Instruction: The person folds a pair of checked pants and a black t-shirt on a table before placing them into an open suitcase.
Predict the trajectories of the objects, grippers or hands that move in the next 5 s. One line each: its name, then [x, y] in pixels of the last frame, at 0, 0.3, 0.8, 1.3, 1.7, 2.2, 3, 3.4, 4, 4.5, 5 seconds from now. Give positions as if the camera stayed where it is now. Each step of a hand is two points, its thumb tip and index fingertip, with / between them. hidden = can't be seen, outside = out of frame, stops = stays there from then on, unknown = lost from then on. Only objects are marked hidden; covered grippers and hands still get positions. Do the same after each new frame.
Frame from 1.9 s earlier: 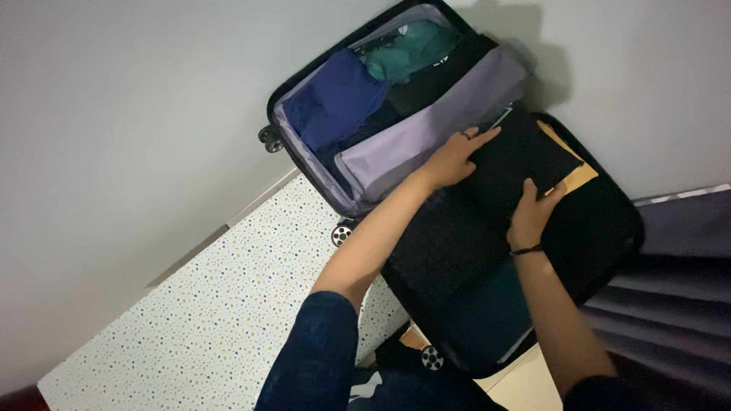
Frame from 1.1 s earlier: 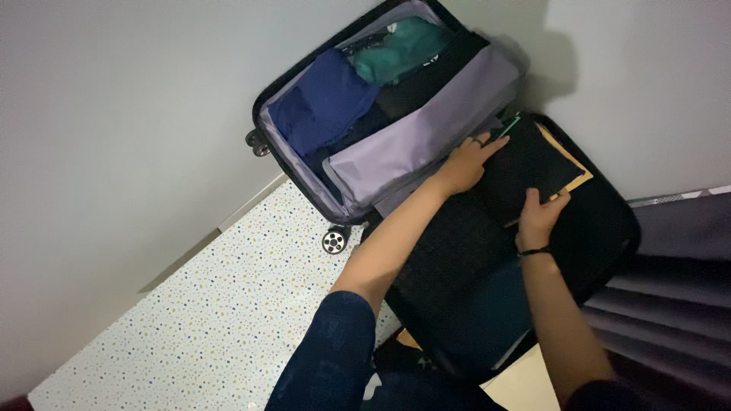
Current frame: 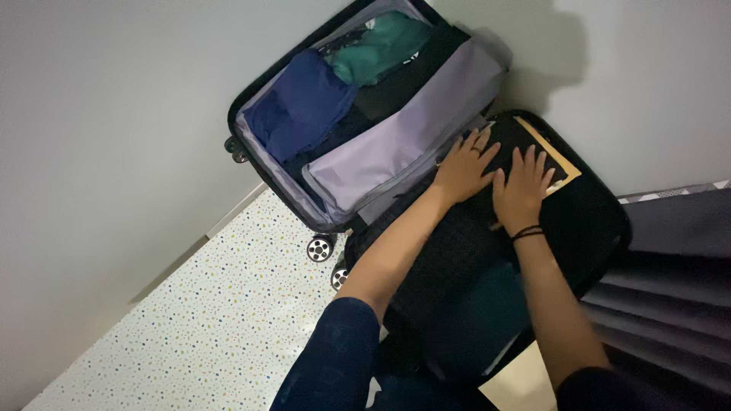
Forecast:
left hand: [494, 174]/[497, 142] [494, 177]/[494, 148] [491, 190]/[486, 154] [488, 195]/[482, 158] [480, 196]/[474, 158] [415, 200]/[406, 163] [221, 326]/[197, 313] outside outside outside outside
right hand: [499, 170]/[519, 149] [498, 172]/[512, 153] [497, 167]/[506, 145] [491, 167]/[508, 141] [485, 168]/[506, 140] [441, 168]/[459, 130] [253, 308]/[232, 278] [171, 387]/[133, 365] outside outside outside

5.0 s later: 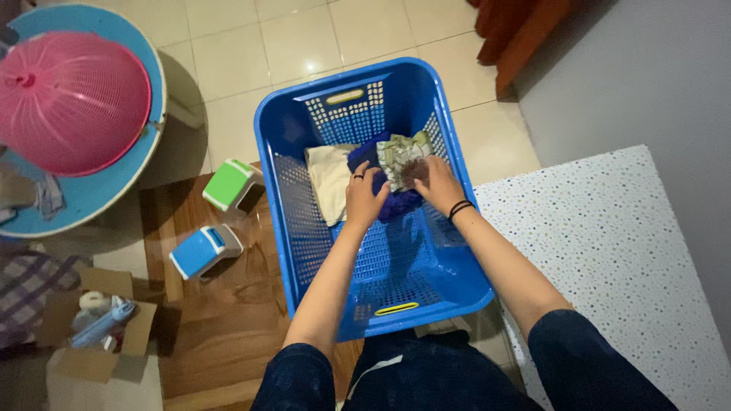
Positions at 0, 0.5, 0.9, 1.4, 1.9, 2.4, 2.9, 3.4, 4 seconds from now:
olive green printed t-shirt: [403, 159] [405, 157] [396, 165] [378, 188] [377, 205] [375, 218] [425, 199] [628, 227] outside
left hand: [388, 185]/[377, 170] [374, 191]/[362, 179] [365, 192]/[363, 189] [343, 199]/[364, 205] [360, 211]/[367, 205] [357, 190]/[344, 182] [408, 166]/[404, 154] [621, 176]/[630, 165] outside
right hand: [417, 182]/[427, 158] [415, 179]/[431, 161] [383, 206]/[391, 194] [370, 249]/[373, 232] [389, 215]/[401, 204] [392, 208]/[395, 193] [456, 188]/[463, 166] [687, 226]/[709, 208] outside

